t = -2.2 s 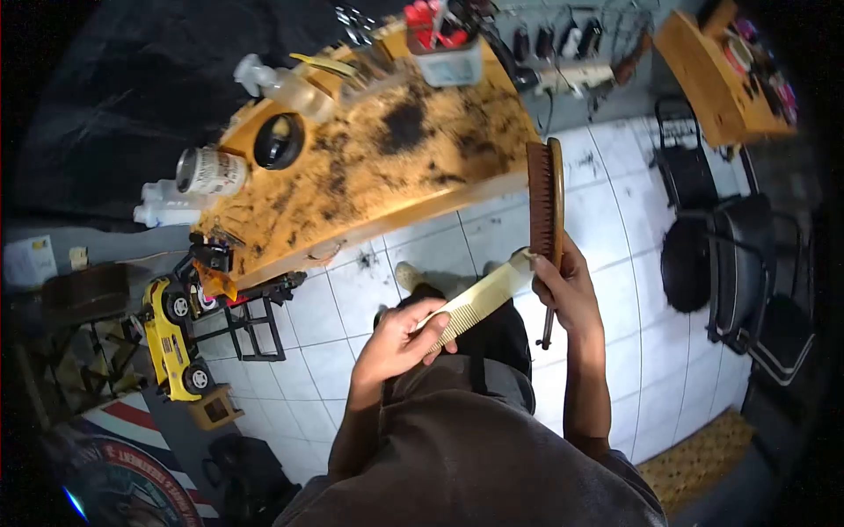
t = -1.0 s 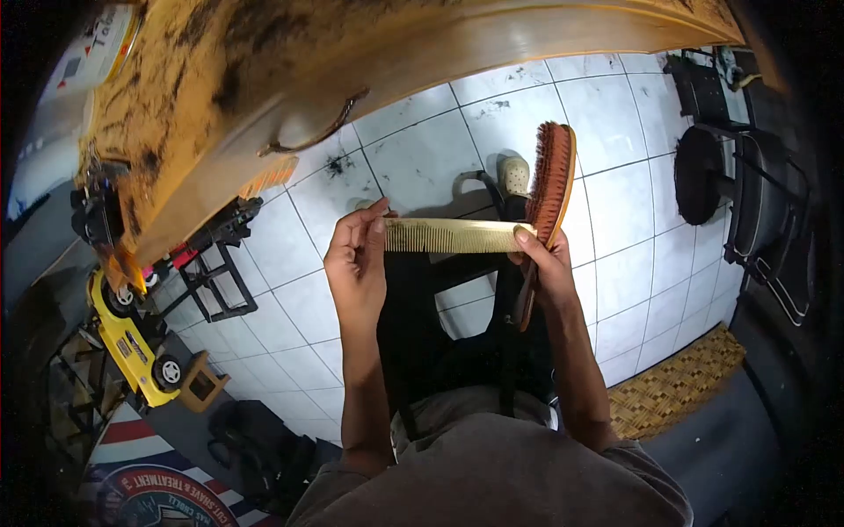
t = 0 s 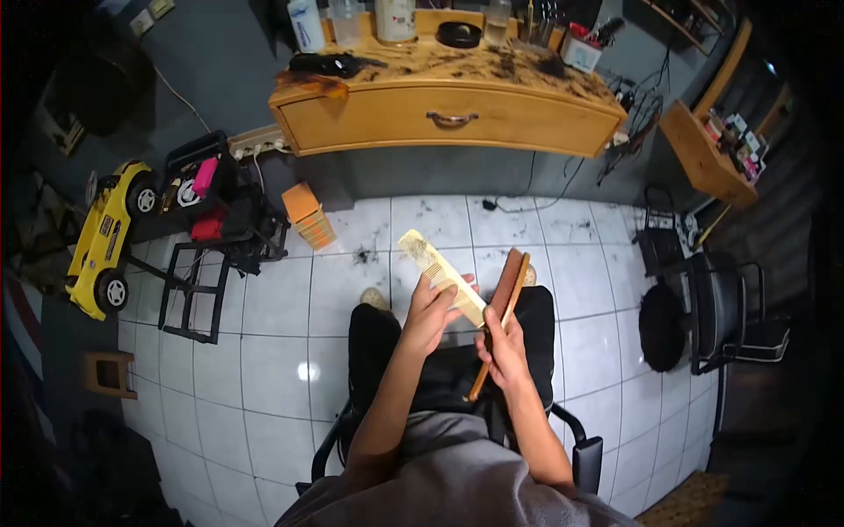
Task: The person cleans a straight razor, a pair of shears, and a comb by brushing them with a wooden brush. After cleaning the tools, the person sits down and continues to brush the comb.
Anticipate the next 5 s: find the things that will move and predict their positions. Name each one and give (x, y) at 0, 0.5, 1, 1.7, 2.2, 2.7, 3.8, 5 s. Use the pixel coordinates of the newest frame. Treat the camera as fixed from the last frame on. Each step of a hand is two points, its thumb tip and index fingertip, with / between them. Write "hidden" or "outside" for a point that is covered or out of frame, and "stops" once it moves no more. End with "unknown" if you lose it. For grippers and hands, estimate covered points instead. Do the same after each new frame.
cream plastic comb: (444, 277) (444, 285) (434, 305) (427, 310) (432, 312) (438, 313) (425, 302) (425, 296)
wooden brush: (501, 314) (473, 337) (485, 293) (471, 300) (484, 296) (500, 287) (462, 336) (508, 292)
left hand: (453, 285)/(450, 264) (424, 277)/(451, 284) (422, 292)/(443, 302) (418, 294)/(436, 308) (419, 298)/(438, 307) (424, 300)/(446, 313) (411, 294)/(433, 299) (427, 303)/(433, 301)
right hand: (490, 309)/(488, 311) (483, 353)/(480, 322) (488, 312)/(491, 292) (471, 315)/(484, 303) (482, 306)/(497, 297) (495, 296)/(509, 290) (463, 345)/(470, 324) (497, 301)/(500, 293)

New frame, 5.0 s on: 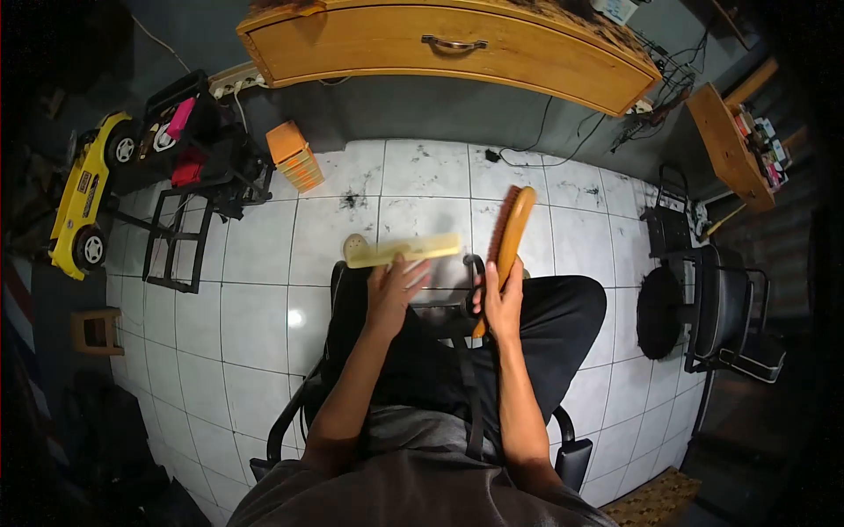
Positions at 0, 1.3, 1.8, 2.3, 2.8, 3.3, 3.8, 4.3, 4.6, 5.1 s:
cream plastic comb: (404, 250) (382, 247) (389, 245) (394, 260) (412, 276) (413, 276) (394, 257) (392, 252) (426, 275) (430, 267)
wooden brush: (504, 256) (450, 279) (446, 281) (444, 277) (458, 275) (460, 271) (450, 273) (448, 276) (467, 271) (475, 272)
left hand: (404, 259)/(413, 257) (389, 250)/(398, 247) (396, 249)/(402, 245) (403, 267)/(410, 266) (419, 288)/(423, 284) (422, 282)/(426, 274) (412, 264)/(417, 262) (408, 259)/(410, 252) (433, 286)/(438, 284) (439, 278)/(439, 276)
right hand: (490, 265)/(495, 255) (450, 294)/(462, 261) (447, 294)/(458, 261) (442, 291)/(456, 260) (450, 293)/(468, 256) (457, 285)/(477, 252) (451, 289)/(465, 257) (450, 293)/(463, 258) (465, 281)/(484, 252) (470, 281)/(489, 253)

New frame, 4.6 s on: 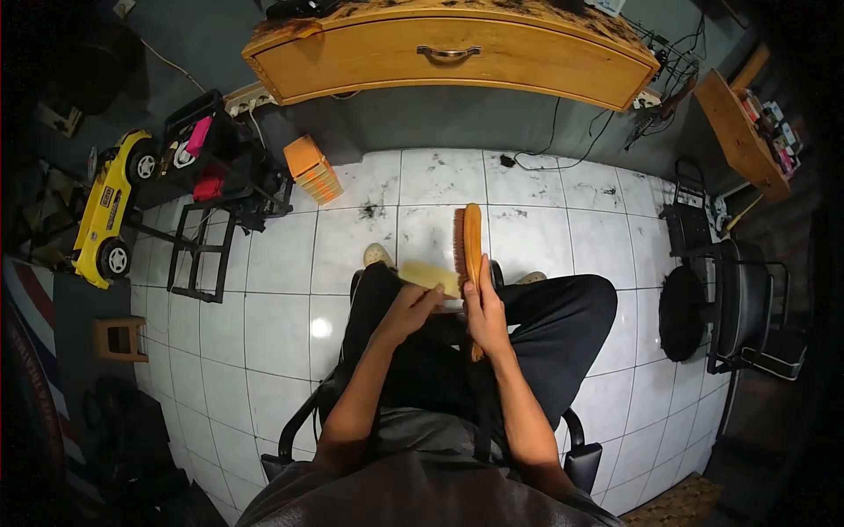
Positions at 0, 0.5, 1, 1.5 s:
cream plastic comb: (434, 279) (437, 271) (426, 259) (432, 257)
wooden brush: (472, 274) (480, 275) (457, 280) (453, 277)
left hand: (441, 290)/(447, 288) (446, 282)/(447, 280) (432, 265)/(435, 261) (435, 271)/(440, 271)
right hand: (470, 283)/(489, 254) (475, 283)/(494, 255) (461, 295)/(469, 262) (455, 296)/(465, 261)

